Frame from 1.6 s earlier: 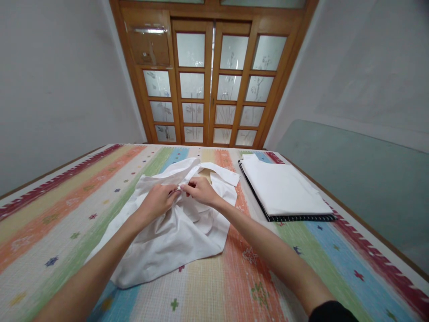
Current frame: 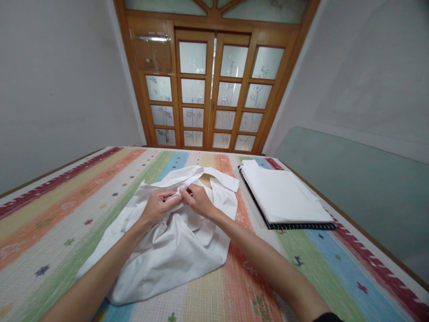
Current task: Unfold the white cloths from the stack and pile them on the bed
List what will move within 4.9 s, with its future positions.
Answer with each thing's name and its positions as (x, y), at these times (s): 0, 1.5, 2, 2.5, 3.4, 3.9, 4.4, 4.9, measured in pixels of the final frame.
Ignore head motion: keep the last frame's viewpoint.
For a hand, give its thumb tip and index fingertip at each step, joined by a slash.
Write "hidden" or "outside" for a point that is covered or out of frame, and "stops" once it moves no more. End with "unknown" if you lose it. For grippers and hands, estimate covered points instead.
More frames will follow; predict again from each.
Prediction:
white shirt: (173, 233) (172, 225) (135, 203) (128, 194) (119, 181) (119, 181) (115, 180) (104, 189)
white shirt: (282, 193) (282, 193) (282, 193) (282, 193) (282, 193) (286, 192) (264, 162) (203, 238)
left hand: (184, 198)/(183, 199) (161, 244)/(150, 196) (122, 204)/(112, 197) unknown

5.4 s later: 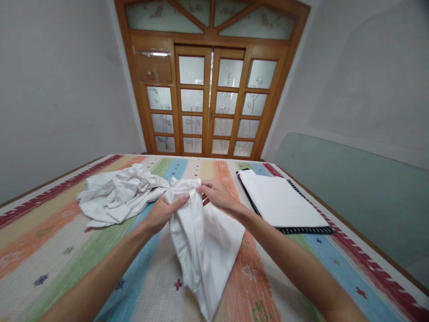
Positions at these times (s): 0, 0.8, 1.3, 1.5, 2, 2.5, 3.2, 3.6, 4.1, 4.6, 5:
white shirt: (203, 240) (186, 235) (180, 255) (178, 255) (212, 254) (193, 203) (188, 213) (179, 217) (175, 215) (170, 218) (167, 216)
left hand: (189, 196)/(190, 192) (159, 192)/(158, 182) (170, 199)/(177, 206) (168, 191)/(177, 196) (178, 203)/(183, 198) (157, 126)/(161, 130) (176, 191)/(180, 179) (195, 203)/(197, 198) (199, 196)/(201, 198) (202, 201)/(205, 204) (203, 205)/(203, 210)
right hand: (199, 188)/(202, 194) (245, 177)/(249, 174) (191, 283)/(185, 263) (197, 244)/(189, 243) (222, 153)/(224, 160) (222, 118)/(224, 125) (214, 170)/(213, 174) (210, 177)/(211, 180) (197, 194)/(204, 201) (203, 202)/(206, 208) (206, 204)/(210, 210)

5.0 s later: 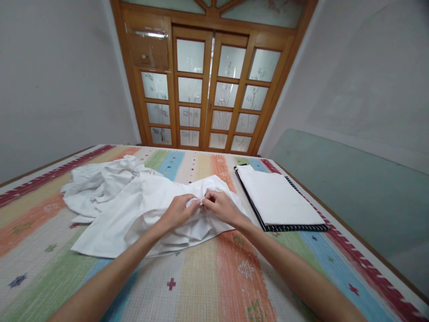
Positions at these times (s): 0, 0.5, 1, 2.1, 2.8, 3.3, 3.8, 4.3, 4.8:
white shirt: (160, 216) (162, 215) (166, 216) (201, 237) (202, 249) (199, 251) stops
left hand: (200, 201)/(200, 206) (196, 205)/(198, 211) (191, 202)/(192, 210) (203, 209)/(198, 222) (200, 209)/(187, 216) (196, 217)/(201, 196) (203, 213)/(207, 213) (210, 206)/(209, 217) (210, 207)/(212, 213)
right hand: (203, 201)/(207, 206) (199, 209)/(204, 212) (217, 193)/(219, 199) (212, 193)/(214, 188) (213, 198)/(214, 205) (208, 199)/(209, 204) (210, 204)/(212, 210) (211, 200)/(215, 206) (209, 206)/(214, 208)

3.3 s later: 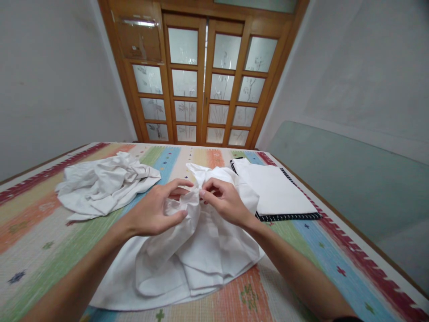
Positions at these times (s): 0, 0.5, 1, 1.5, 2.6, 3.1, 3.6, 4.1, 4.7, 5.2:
white shirt: (191, 241) (192, 242) (191, 242) (191, 242) (192, 241) (193, 214) (183, 221) (186, 223) (182, 196) (185, 194)
left hand: (188, 209)/(193, 189) (196, 205)/(200, 206) (202, 198)/(202, 210) (202, 199)/(205, 206) (190, 198)/(185, 205) (162, 143)/(162, 145) (172, 158)/(171, 160) (193, 222)/(190, 214) (118, 188)/(119, 191) (149, 194)/(144, 190)
right hand: (200, 192)/(202, 196) (202, 196)/(205, 202) (203, 193)/(207, 198) (202, 199)/(207, 200) (216, 185)/(221, 189) (239, 138)/(238, 144) (194, 174)/(199, 183) (194, 172)/(196, 180) (219, 155)/(217, 161) (194, 214)/(187, 206)

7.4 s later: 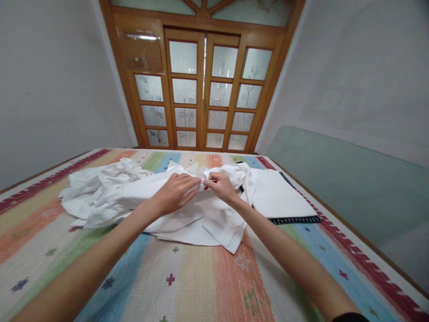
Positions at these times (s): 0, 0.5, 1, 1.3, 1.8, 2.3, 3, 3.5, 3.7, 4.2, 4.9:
white shirt: (188, 206) (188, 206) (187, 208) (186, 208) (186, 208) (186, 209) (187, 210) (187, 210) (187, 210) (193, 209) (196, 216)
left hand: (195, 191)/(201, 182) (196, 196)/(191, 201) (195, 194)/(197, 201) (196, 196)/(198, 202) (200, 198)/(199, 203) (198, 199)/(198, 203) (197, 199)/(197, 201) (198, 200)/(196, 201) (196, 197)/(195, 199) (168, 170)/(166, 170) (188, 215)/(191, 211)
right hand: (204, 182)/(209, 188) (198, 187)/(201, 196) (197, 188)/(201, 198) (193, 192)/(199, 201) (195, 194)/(198, 201) (195, 193)/(199, 201) (196, 194)/(200, 201) (197, 193)/(201, 200) (205, 188)/(207, 192) (235, 155)/(235, 161) (196, 187)/(199, 194)

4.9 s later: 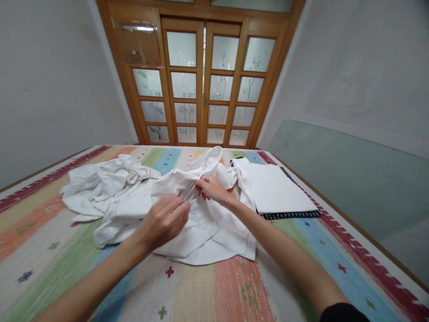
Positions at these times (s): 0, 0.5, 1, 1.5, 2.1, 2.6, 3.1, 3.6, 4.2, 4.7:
white shirt: (194, 211) (190, 209) (190, 202) (189, 206) (184, 207) (182, 208) stops
left hand: (186, 210)/(190, 205) (166, 222)/(173, 218) (146, 204)/(151, 208) (202, 186)/(203, 189) (199, 190)/(197, 195) (200, 196)/(199, 198) (199, 200)/(197, 199) (197, 201)/(197, 201) (198, 202)/(196, 204) (199, 202)/(196, 205)
right hand: (195, 182)/(198, 189) (200, 169)/(203, 183) (202, 171)/(206, 177) (202, 182)/(206, 186) (195, 187)/(202, 193) (197, 192)/(200, 198) (198, 198)/(199, 196) (197, 200)/(199, 200) (197, 197)/(204, 201) (196, 198)/(201, 201)

